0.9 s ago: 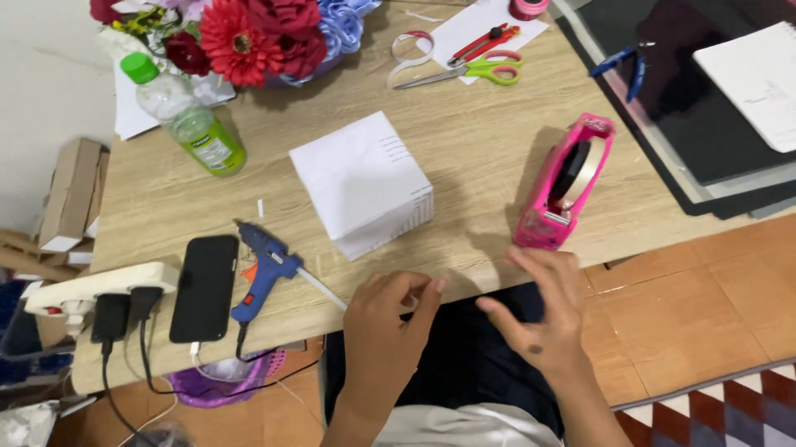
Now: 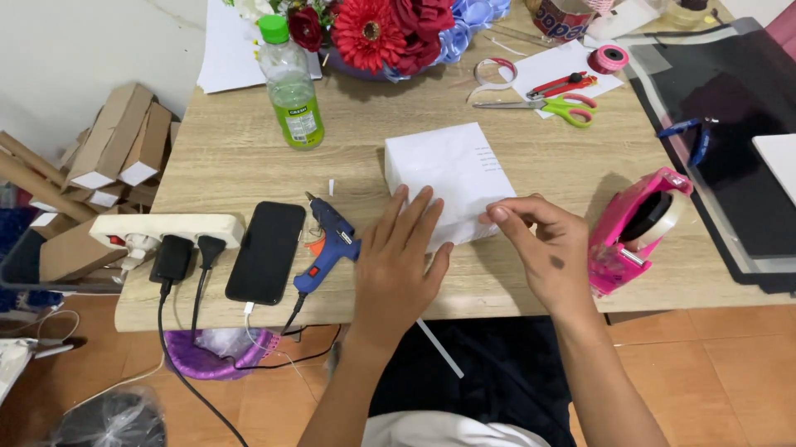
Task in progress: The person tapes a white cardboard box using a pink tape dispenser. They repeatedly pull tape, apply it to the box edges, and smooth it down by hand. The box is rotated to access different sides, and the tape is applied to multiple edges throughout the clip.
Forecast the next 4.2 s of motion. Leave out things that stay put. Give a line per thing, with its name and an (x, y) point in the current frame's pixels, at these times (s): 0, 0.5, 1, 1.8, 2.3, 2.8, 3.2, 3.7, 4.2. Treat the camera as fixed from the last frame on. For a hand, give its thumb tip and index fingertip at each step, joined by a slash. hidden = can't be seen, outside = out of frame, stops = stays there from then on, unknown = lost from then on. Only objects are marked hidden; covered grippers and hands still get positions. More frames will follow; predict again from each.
white cardboard box: (445, 184) (445, 184) (446, 184) (448, 183) (446, 180) (443, 192) (446, 190) (500, 192) (515, 203)
left hand: (449, 241)/(442, 203) (450, 253)/(447, 207) (449, 246)/(440, 205) (458, 225)/(445, 204) (462, 224)/(448, 201) (485, 252)/(485, 225) (517, 235)/(470, 198) (522, 261)/(530, 211) (502, 215)/(449, 159)
right hand: (490, 209)/(486, 207) (485, 202)/(483, 198) (479, 202)/(476, 197) (481, 190)/(482, 187) (472, 185)/(476, 183) (477, 173)/(500, 140) (496, 174)/(485, 163) (549, 230)/(546, 200) (563, 238)/(591, 188)

